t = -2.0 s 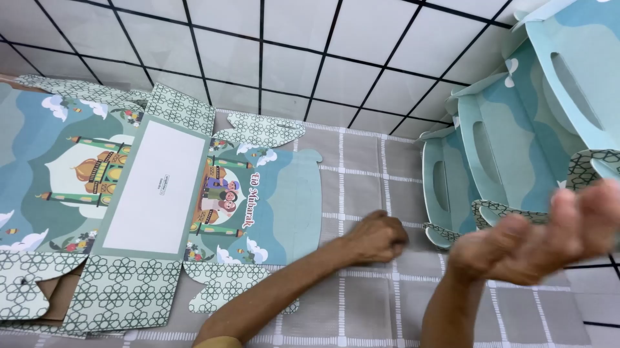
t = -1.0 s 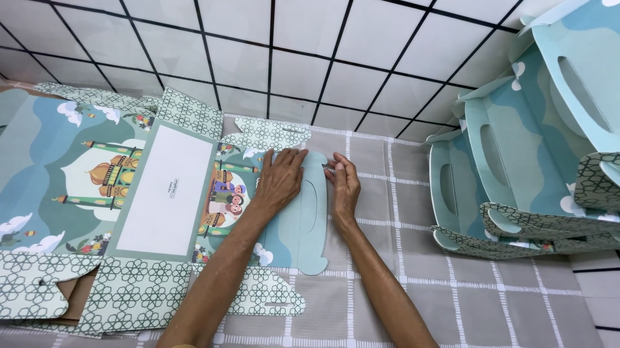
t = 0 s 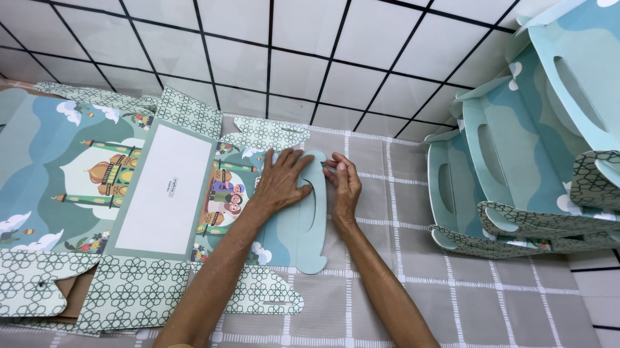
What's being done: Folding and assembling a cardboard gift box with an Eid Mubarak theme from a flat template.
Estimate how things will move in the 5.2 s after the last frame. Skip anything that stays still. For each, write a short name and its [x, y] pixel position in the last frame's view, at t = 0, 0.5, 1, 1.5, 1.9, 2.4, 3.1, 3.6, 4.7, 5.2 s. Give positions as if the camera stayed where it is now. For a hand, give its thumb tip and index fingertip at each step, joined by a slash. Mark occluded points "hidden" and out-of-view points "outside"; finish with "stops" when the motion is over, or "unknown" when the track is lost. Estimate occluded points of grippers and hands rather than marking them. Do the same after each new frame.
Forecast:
Eid Mubarak cardboard gift box template: [169, 189] [169, 189] [170, 190] [170, 190] [171, 189] [173, 184] [217, 182] [222, 179] [255, 139] [259, 64]
left hand: [311, 186]/[313, 156] [309, 183]/[312, 156] [298, 168]/[308, 150] [297, 168]/[304, 148] [269, 144]/[267, 126] [231, 122]/[218, 115] [213, 131]/[202, 113] [201, 118]/[191, 107] [58, 112]/[40, 106] [14, 93]/outside
right hand: [344, 163]/[336, 153] [349, 162]/[338, 153] [340, 164]/[330, 156] [312, 179]/[322, 155] [319, 177]/[320, 159] [328, 165]/[332, 149] [369, 149]/[373, 132] [365, 155]/[365, 142] [480, 72]/[489, 82] [522, 81]/[530, 97]

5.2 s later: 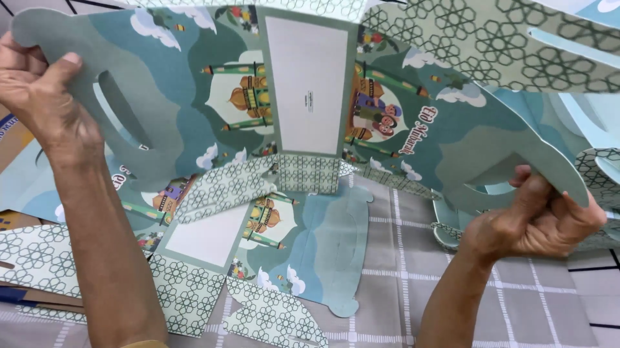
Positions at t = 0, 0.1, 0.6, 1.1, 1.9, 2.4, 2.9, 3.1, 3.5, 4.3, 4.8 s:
Eid Mubarak cardboard gift box template: [309, 95] [315, 80] [335, 94] [297, 215] [269, 264] [269, 260] [285, 238] [287, 239] [286, 238] [288, 240] [291, 240]
left hand: [79, 58]/[37, 29] [64, 48]/[22, 43] [79, 64]/[66, 63] [102, 97]/[97, 101] [177, 137]/[190, 113] [164, 149]/[180, 141] [178, 149]/[164, 104] [186, 144]/[177, 129] [178, 152]/[180, 141] [300, 218]/[310, 181] [330, 222]/[327, 196]
right hand: [552, 181]/[557, 197] [561, 190]/[571, 203] [581, 294]/[572, 271] outside/[590, 343] [466, 278]/[460, 267] [397, 239]/[393, 239] [315, 212]/[319, 192] [285, 223]/[297, 199] [266, 241]/[273, 211] [325, 210]/[337, 194] [336, 208]/[342, 194]

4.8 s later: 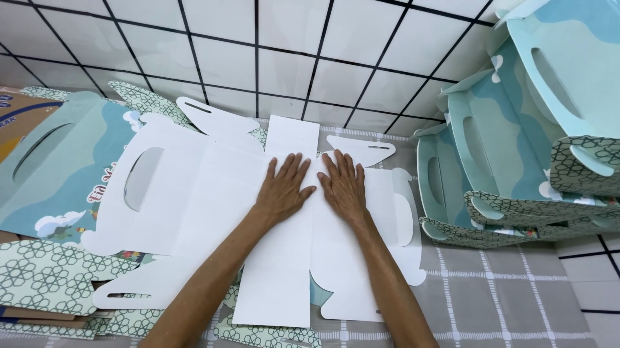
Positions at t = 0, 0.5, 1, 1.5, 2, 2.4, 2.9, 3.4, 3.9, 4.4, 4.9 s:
left hand: [317, 187]/[308, 163] [263, 153]/[251, 134] [232, 143]/[212, 127] [282, 170]/[269, 147] [341, 234]/[336, 200] [352, 260]/[353, 225] [350, 260]/[354, 227] [333, 217]/[331, 190] unknown
right hand: [320, 172]/[324, 157] [330, 163]/[341, 148] [347, 155]/[359, 144] [340, 162]/[351, 149] [333, 176]/[343, 160] [341, 191]/[349, 174] [353, 207]/[363, 188] [351, 202]/[359, 183] [345, 187]/[352, 169] [340, 169]/[349, 154] [339, 161]/[350, 148]

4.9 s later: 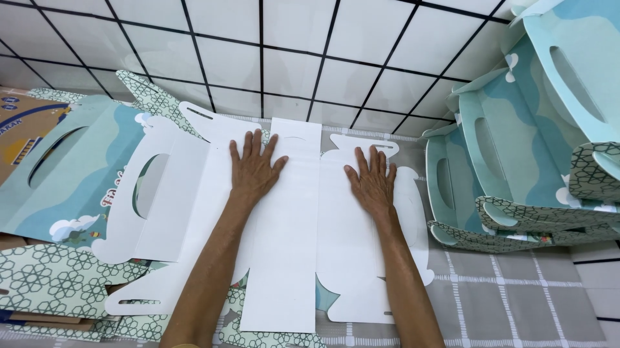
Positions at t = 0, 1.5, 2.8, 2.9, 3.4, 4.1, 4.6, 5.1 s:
Eid Mubarak cardboard gift box template: [289, 217] [287, 216] [291, 204] stops
left hand: [287, 155]/[276, 138] [276, 160]/[269, 133] [270, 141]/[270, 149] stops
right hand: [346, 164]/[357, 150] [276, 228]/[277, 198] [308, 208]/[308, 187] [308, 209]/[307, 188] [319, 239]/[303, 224] [323, 272]/[304, 240] [310, 255]/[310, 245] [308, 253]/[312, 256]

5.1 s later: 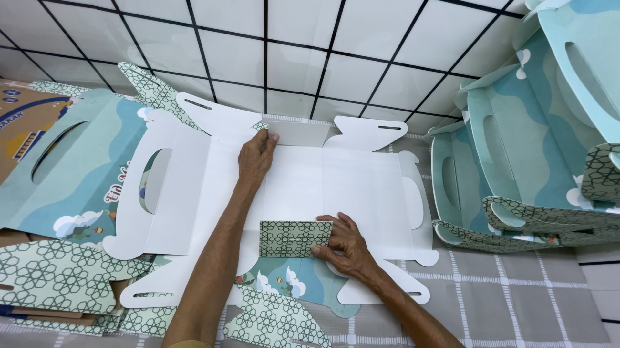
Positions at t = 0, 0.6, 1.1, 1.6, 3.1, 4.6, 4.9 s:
right hand: [311, 250]/[315, 253] [316, 244]/[318, 242] [313, 247]/[314, 248] [337, 224]/[318, 226] [389, 231]/[414, 201] [468, 245]/[448, 203] [437, 304]/[410, 237]

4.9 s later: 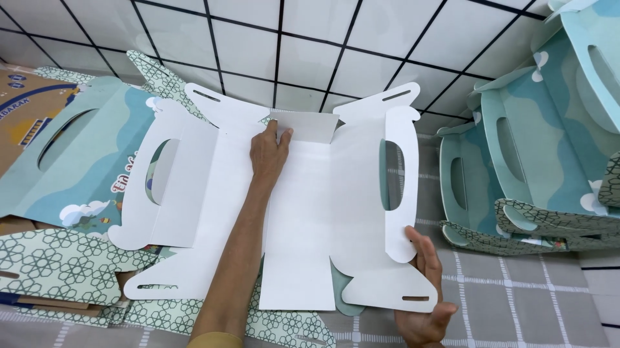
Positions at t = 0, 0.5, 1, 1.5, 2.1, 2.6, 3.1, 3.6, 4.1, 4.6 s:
Eid Mubarak cardboard gift box template: [300, 198] [300, 199] [299, 202] [300, 200] [301, 205] [299, 205] [299, 207] [302, 210] [303, 212] [305, 207]
left hand: [287, 131]/[277, 132] [287, 132]/[277, 135] [288, 135]/[278, 136] [291, 135]/[279, 135] [308, 158]/[280, 119] [303, 167]/[268, 132] [309, 189]/[308, 167] [323, 263]/[331, 214] [327, 320]/[340, 257] [333, 316]/[360, 289]
right hand: [453, 306]/[424, 238] [337, 311]/[385, 272] [319, 306]/[345, 249] [317, 299]/[348, 252] [320, 277]/[342, 245] [337, 268]/[375, 228] [347, 264]/[348, 267] [370, 260]/[372, 245] [384, 254]/[371, 244] [392, 252]/[376, 246]

